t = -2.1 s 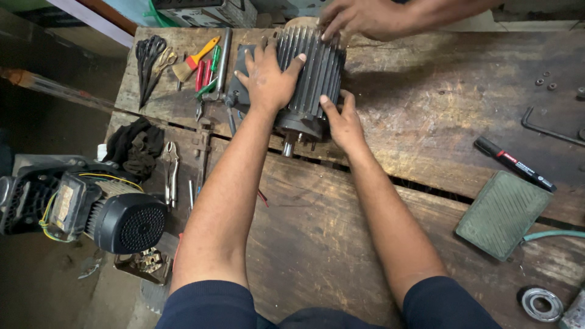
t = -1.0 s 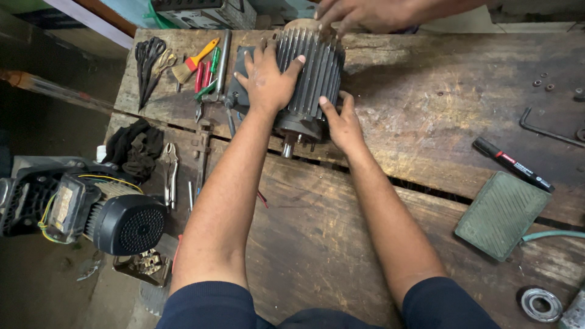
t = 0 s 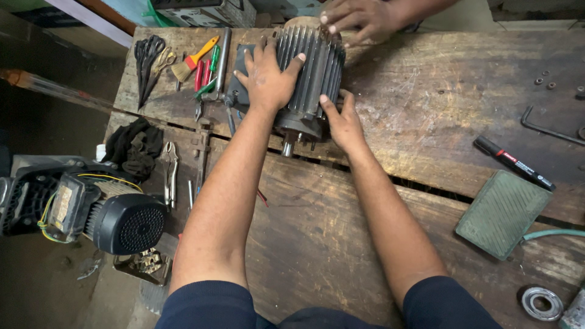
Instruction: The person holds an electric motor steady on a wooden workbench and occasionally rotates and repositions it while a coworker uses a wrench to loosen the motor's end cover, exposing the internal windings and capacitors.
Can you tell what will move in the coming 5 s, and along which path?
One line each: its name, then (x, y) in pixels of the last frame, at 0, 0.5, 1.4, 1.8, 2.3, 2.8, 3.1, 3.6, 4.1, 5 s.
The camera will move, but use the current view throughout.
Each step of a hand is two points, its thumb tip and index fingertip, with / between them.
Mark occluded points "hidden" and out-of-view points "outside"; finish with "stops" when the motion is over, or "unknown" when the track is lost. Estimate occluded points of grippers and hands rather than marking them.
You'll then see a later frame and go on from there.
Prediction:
gray finned electric motor with capacitor box: (300, 79) (300, 78) (300, 78) (300, 78) (299, 78) (299, 79) (298, 78) (294, 48) (311, 49) (364, 44)
left hand: (303, 59)/(271, 40) (302, 58)/(271, 39) (302, 59)/(270, 40) (302, 59)/(269, 40) (302, 59)/(270, 41) (301, 59)/(268, 40) (301, 55)/(272, 35) (299, 22)/(272, 2) (343, 23)/outside (308, 75)/(315, 78)
right hand: (325, 97)/(340, 90) (324, 97)/(340, 89) (323, 96)/(339, 89) (323, 97)/(338, 91) (323, 97)/(337, 90) (323, 98)/(342, 90) (324, 90)/(335, 76) (324, 52)/(341, 40) (356, 53)/(360, 49) (417, 36)/(436, 2)

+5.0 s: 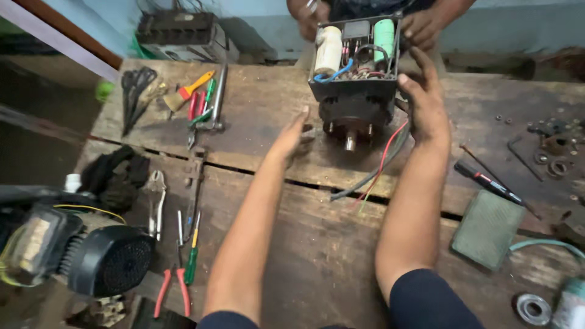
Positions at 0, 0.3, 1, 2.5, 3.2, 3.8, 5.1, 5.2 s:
gray finned electric motor with capacitor box: (356, 84) (375, 77) (410, 77) (388, 81) (395, 80) (392, 81) (398, 82) (399, 82)
left hand: (305, 108)/(307, 112) (343, 101)/(344, 95) (379, 104)/(361, 95) (374, 109)/(358, 92) (377, 109)/(362, 93) (378, 111)/(365, 96) stops
right hand: (404, 80)/(415, 54) (441, 65)/(435, 54) (478, 58)/(482, 55) (423, 58)/(441, 25) (439, 22)/(454, 11) (446, 37)/(440, 33) (459, 46)/(463, 43) (462, 46)/(466, 42)

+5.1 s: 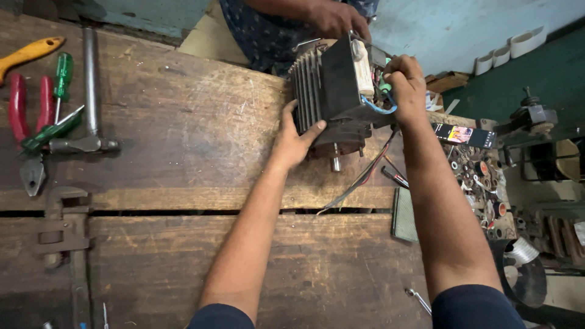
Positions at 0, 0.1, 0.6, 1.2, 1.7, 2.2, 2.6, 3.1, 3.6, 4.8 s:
gray finned electric motor with capacitor box: (336, 97) (336, 96) (331, 97) (331, 97) (337, 103) (353, 121) stops
left hand: (323, 123)/(292, 100) (322, 125)/(292, 101) (315, 124)/(289, 100) (316, 124)/(288, 100) (313, 121)/(294, 103) (323, 123)/(309, 109) (322, 116)/(308, 103) (339, 133)/(309, 100) stops
right hand: (390, 76)/(389, 73) (390, 77)/(391, 73) (384, 75)/(386, 68) (384, 76)/(385, 71) (386, 86)/(390, 83) (409, 121)/(412, 119) (411, 108)/(427, 93) (412, 99)/(415, 89) (399, 103)/(410, 84) (404, 105)/(412, 87)

